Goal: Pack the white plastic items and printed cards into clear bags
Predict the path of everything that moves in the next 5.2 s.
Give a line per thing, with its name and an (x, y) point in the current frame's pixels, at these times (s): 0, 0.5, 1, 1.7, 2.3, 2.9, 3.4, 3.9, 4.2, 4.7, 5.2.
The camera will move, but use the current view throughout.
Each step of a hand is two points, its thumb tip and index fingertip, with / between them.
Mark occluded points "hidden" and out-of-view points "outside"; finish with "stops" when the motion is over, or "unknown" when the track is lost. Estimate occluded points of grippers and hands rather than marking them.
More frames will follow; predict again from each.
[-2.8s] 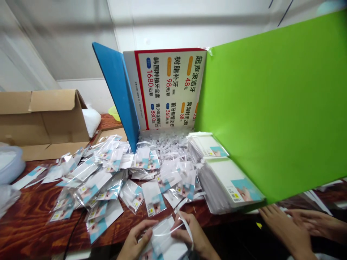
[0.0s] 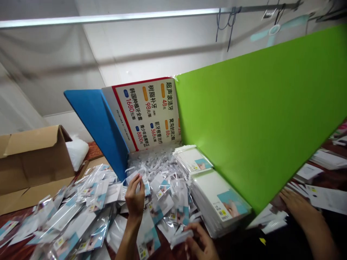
clear bag with printed card: (137, 181) (141, 252) (139, 251) outside (159, 183) (160, 187) hidden hidden hidden hidden hidden
clear bag with printed card: (135, 187) (135, 187) (135, 187) (135, 187) (135, 187) (136, 184) (142, 204) (139, 258) outside (150, 199) (160, 187)
clear bag with printed card: hidden hidden hidden hidden hidden hidden (134, 188) (134, 188) (134, 188) (134, 188) (139, 183)
white plastic tube: (182, 237) (176, 249) (165, 252) hidden hidden hidden hidden hidden hidden hidden hidden
white plastic tube: hidden hidden hidden hidden hidden hidden hidden (173, 226) (170, 242) hidden hidden
left hand: (141, 181)/(143, 177) outside/(158, 253) outside/(126, 241) (124, 257)/(132, 252) (145, 196)/(154, 195) (137, 187)/(142, 179) (134, 220)/(141, 216) outside outside (142, 217)/(141, 204) (142, 184)/(136, 181)
right hand: (187, 234)/(183, 229) (178, 246)/(179, 244) (167, 252)/(167, 248) outside (176, 235)/(171, 231) (197, 213)/(197, 208) (210, 230)/(204, 220) (175, 225)/(174, 220) (168, 250)/(167, 250) (180, 231)/(176, 230) (264, 219)/(266, 214)

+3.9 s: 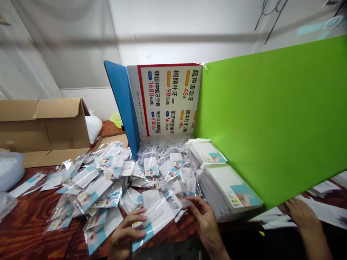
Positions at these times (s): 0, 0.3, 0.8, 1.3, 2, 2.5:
clear bag with printed card: (155, 220) (163, 228) (164, 179) (170, 171) stops
clear bag with printed card: (151, 166) (151, 166) (151, 166) (150, 164) (129, 174) (141, 222)
white plastic tube: (186, 203) (183, 214) hidden hidden hidden hidden
left hand: (138, 239)/(141, 237) (152, 243)/(154, 239) (157, 190)/(158, 180) (153, 166)/(149, 162) (134, 180)/(117, 168) (140, 224)/(132, 206)
right hand: (189, 202)/(186, 199) (182, 219)/(179, 220) (191, 208)/(185, 207) (276, 215)/(280, 211) (275, 206)/(263, 202) unknown

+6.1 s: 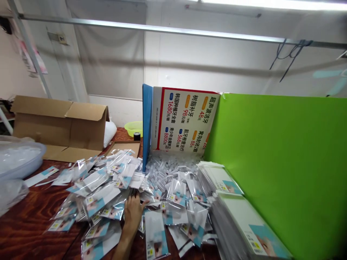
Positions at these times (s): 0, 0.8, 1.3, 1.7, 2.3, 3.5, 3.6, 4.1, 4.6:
clear bag with printed card: (156, 235) (156, 235) (160, 223) (161, 225) (160, 229) (166, 232) stops
clear bag with printed card: hidden (141, 227) (141, 227) (139, 240) outside (165, 237) (171, 201) (179, 187) (179, 187)
white plastic tube: hidden outside (156, 238) (162, 240) (169, 246) (189, 232) hidden hidden hidden
left hand: (142, 198)/(139, 195) (128, 259)/(136, 239) outside/(129, 251) outside outside (156, 242)/(166, 229) (161, 213)/(168, 200) (160, 211)/(160, 198) (136, 202)/(144, 194)

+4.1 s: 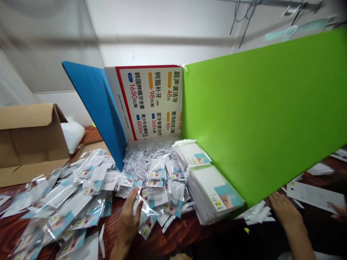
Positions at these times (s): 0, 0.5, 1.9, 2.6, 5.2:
clear bag with printed card: (146, 220) (146, 220) (131, 235) (126, 250) (126, 250)
clear bag with printed card: hidden hidden (108, 210) outside (143, 198)
white plastic tube: hidden hidden (147, 243) (156, 231) hidden
left hand: (139, 202)/(137, 190) (114, 201)/(123, 190) (96, 228)/(93, 228) (130, 255)/(132, 256) (113, 207)/(113, 206)
right hand: (239, 214)/(235, 220) (260, 199)/(255, 194) (145, 245)/(146, 242) (154, 235)/(154, 224) unknown

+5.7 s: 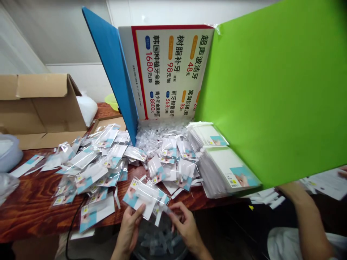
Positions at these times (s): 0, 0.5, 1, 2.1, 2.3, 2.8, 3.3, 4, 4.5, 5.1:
clear bag with printed card: (145, 199) (150, 198) (152, 197) (156, 171) (156, 171) (156, 171) hidden hidden hidden hidden
clear bag with printed card: (135, 153) (135, 153) (135, 153) (135, 154) (134, 156) (136, 173) (146, 210) (156, 222) (154, 172) (154, 172)
clear bag with printed card: hidden hidden hidden hidden hidden hidden (120, 162) (120, 162) (120, 162) (125, 157)
white plastic tube: hidden hidden hidden hidden hidden (167, 234) (172, 183) hidden hidden hidden
left hand: (145, 202)/(142, 195) (151, 202)/(151, 195) (156, 203)/(155, 197) (139, 156)/(137, 162) (137, 157)/(136, 163) (136, 177)/(134, 183) (136, 205)/(132, 210) (148, 211)/(144, 215) (137, 178)/(137, 183) (127, 161)/(120, 152)
right hand: (169, 213)/(169, 212) (167, 211)/(162, 208) (157, 205)/(157, 202) unknown

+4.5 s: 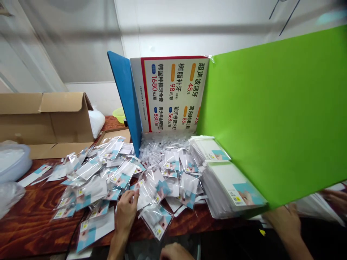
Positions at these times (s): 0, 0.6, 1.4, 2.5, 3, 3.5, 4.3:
clear bag with printed card: (124, 174) (129, 169) (154, 220) (153, 169) (152, 169) (152, 169) hidden
clear bag with printed card: (91, 194) (91, 194) (91, 194) (91, 194) (65, 239) (86, 225) (157, 225)
left hand: (139, 191)/(139, 197) (130, 174)/(124, 164) (150, 238)/(145, 209) (149, 179)/(140, 167) (72, 237)/(56, 231) (94, 231)/(77, 216) (157, 245)/(150, 207)
right hand: outside (185, 233)/(183, 224) (181, 206)/(184, 202) (175, 235)/(172, 241) unknown

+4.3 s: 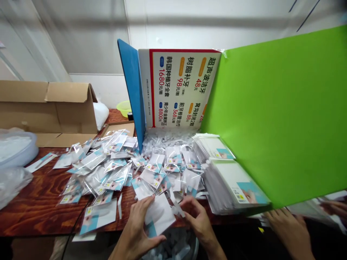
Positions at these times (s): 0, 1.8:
clear bag with printed card: (159, 215) (159, 166)
left hand: (159, 234)/(153, 198) (96, 231)/(98, 214)

